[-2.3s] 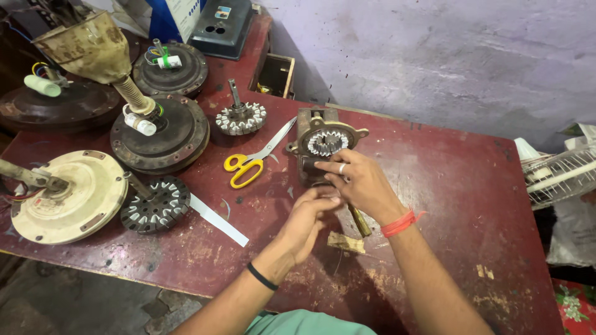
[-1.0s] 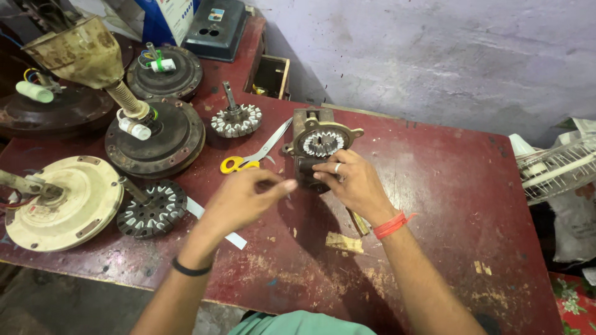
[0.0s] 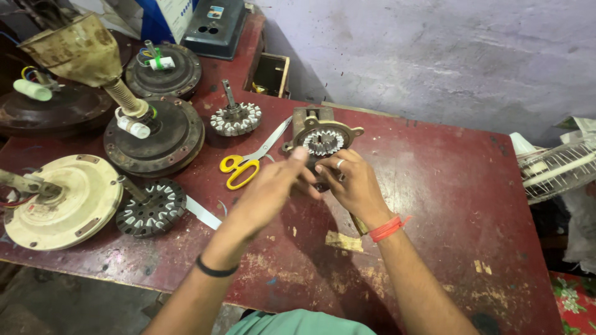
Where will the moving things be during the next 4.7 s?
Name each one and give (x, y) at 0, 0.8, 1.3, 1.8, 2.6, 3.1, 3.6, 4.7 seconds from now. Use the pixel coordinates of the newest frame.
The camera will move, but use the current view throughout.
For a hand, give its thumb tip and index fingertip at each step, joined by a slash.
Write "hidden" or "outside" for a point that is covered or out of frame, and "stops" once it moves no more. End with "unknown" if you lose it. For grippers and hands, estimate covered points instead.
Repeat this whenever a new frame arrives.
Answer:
thin copper wire: hidden (310, 159) (316, 157) hidden hidden (305, 165) (312, 161) (307, 170)
left hand: (299, 156)/(310, 186) (281, 158)/(292, 165) (309, 157)/(313, 179) (311, 154)/(317, 178) (312, 157)/(318, 182) (313, 155)/(318, 179) (312, 155)/(319, 178) (308, 155)/(316, 180)
right hand: (321, 171)/(320, 165) (324, 161)/(326, 160) (324, 160)/(329, 159) (324, 167)/(328, 155) (324, 161)/(343, 135) (325, 162)/(323, 132) (327, 160)/(319, 129) (319, 164)/(316, 135)

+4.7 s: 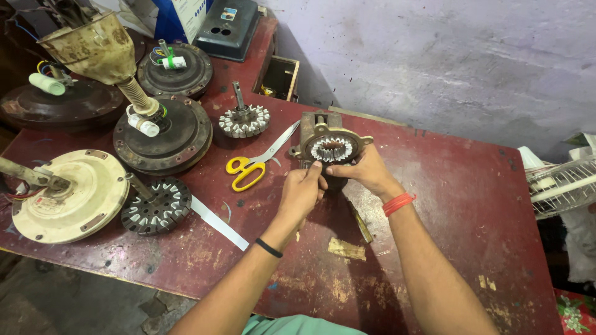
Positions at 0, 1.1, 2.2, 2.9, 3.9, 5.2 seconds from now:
left hand: (317, 162)/(323, 187) (311, 173)/(316, 200) (319, 167)/(325, 194) (317, 178)/(320, 202) (309, 192)/(306, 215) (332, 164)/(325, 144)
right hand: (328, 172)/(326, 142) (333, 168)/(330, 139) (334, 166)/(331, 138) (335, 165)/(330, 147) (332, 168)/(329, 151) (363, 130)/(349, 129)

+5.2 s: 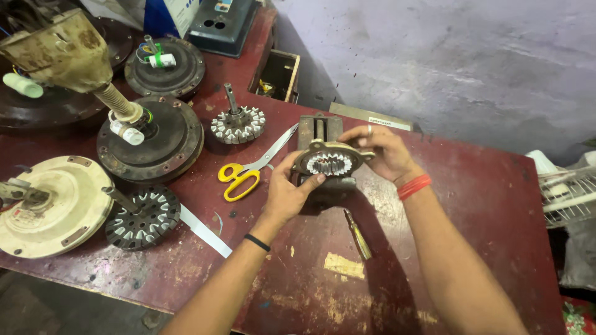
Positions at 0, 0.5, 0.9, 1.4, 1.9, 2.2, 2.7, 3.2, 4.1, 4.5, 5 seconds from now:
thin copper wire: hidden hidden hidden hidden hidden hidden (315, 194) (326, 212) hidden hidden hidden
left hand: (324, 177)/(317, 155) (321, 172)/(312, 153) (321, 171)/(311, 155) (320, 175)/(312, 153) (321, 181)/(320, 165) (322, 181)/(320, 167) (323, 182)/(320, 164) (324, 186)/(320, 166) (320, 183)/(317, 165) (319, 186)/(316, 169) (321, 189)/(320, 161)
right hand: (358, 140)/(343, 138) (328, 152)/(320, 147) (321, 154)/(319, 154) (326, 154)/(319, 152) (338, 147)/(337, 143) (359, 195)/(361, 194) (311, 207)/(308, 206) (332, 232)/(333, 233) outside outside (368, 228)/(362, 214)

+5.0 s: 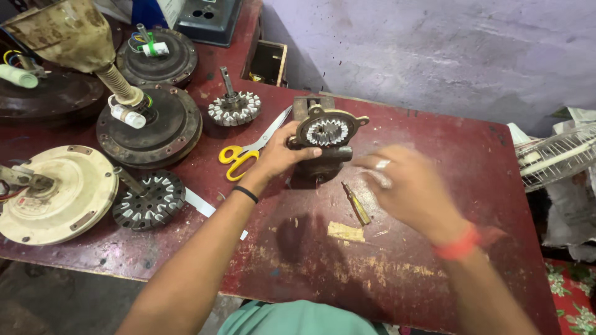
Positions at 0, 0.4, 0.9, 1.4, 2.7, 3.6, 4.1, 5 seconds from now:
left hand: (320, 152)/(318, 127) (322, 149)/(322, 132) (323, 148)/(323, 131) (322, 148)/(323, 131) (317, 154)/(326, 168) (309, 137)/(301, 104) (319, 144)/(317, 128) (323, 147)/(317, 123)
right hand: (367, 179)/(361, 165) (316, 171)/(316, 163) (320, 225)/(318, 221) (350, 241)/(345, 228) (358, 113)/(343, 119) (358, 154)/(360, 147) (321, 155)/(322, 148) (341, 143)/(344, 137)

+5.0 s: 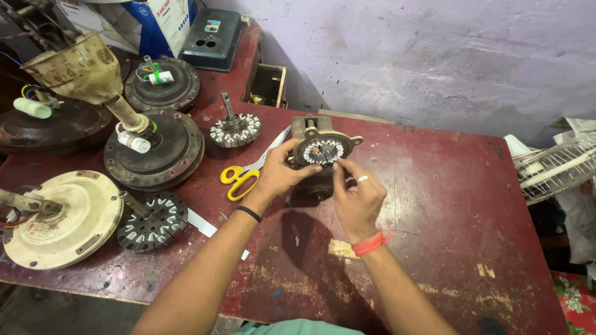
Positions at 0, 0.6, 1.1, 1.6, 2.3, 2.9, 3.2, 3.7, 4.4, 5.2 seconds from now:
left hand: (319, 168)/(313, 146) (320, 167)/(316, 148) (319, 166)/(312, 148) (320, 168)/(315, 148) (321, 169)/(321, 150) (310, 173)/(316, 154) (282, 146)/(304, 139) (329, 126)/(322, 148) (314, 132)/(316, 145) (294, 138)/(309, 135)
right hand: (335, 165)/(338, 159) (325, 167)/(328, 160) (325, 169)/(329, 164) (328, 167)/(336, 162) (322, 168)/(329, 160) (311, 176)/(314, 162) (313, 176)/(311, 161) (320, 168)/(320, 161) (317, 171)/(321, 170) (317, 176)/(321, 168)

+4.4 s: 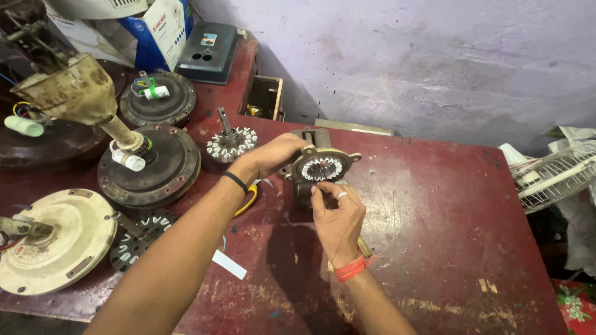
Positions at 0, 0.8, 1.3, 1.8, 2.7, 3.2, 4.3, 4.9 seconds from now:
thin copper wire: (315, 182) (315, 181) hidden hidden (304, 191) hidden (315, 186) hidden
left hand: (311, 147)/(313, 160) (291, 154)/(306, 151) (286, 143)/(290, 145) (318, 151)/(312, 153) (311, 160)/(321, 157) (317, 160)/(325, 158) (308, 154)/(318, 151) (314, 185)/(320, 160)
right hand: (315, 189)/(319, 187) (314, 193)/(318, 185) (316, 193)/(316, 181) (324, 179)/(329, 176) (326, 177)/(331, 180) (315, 183)/(314, 191) (316, 194)/(316, 197) (317, 191)/(320, 204)

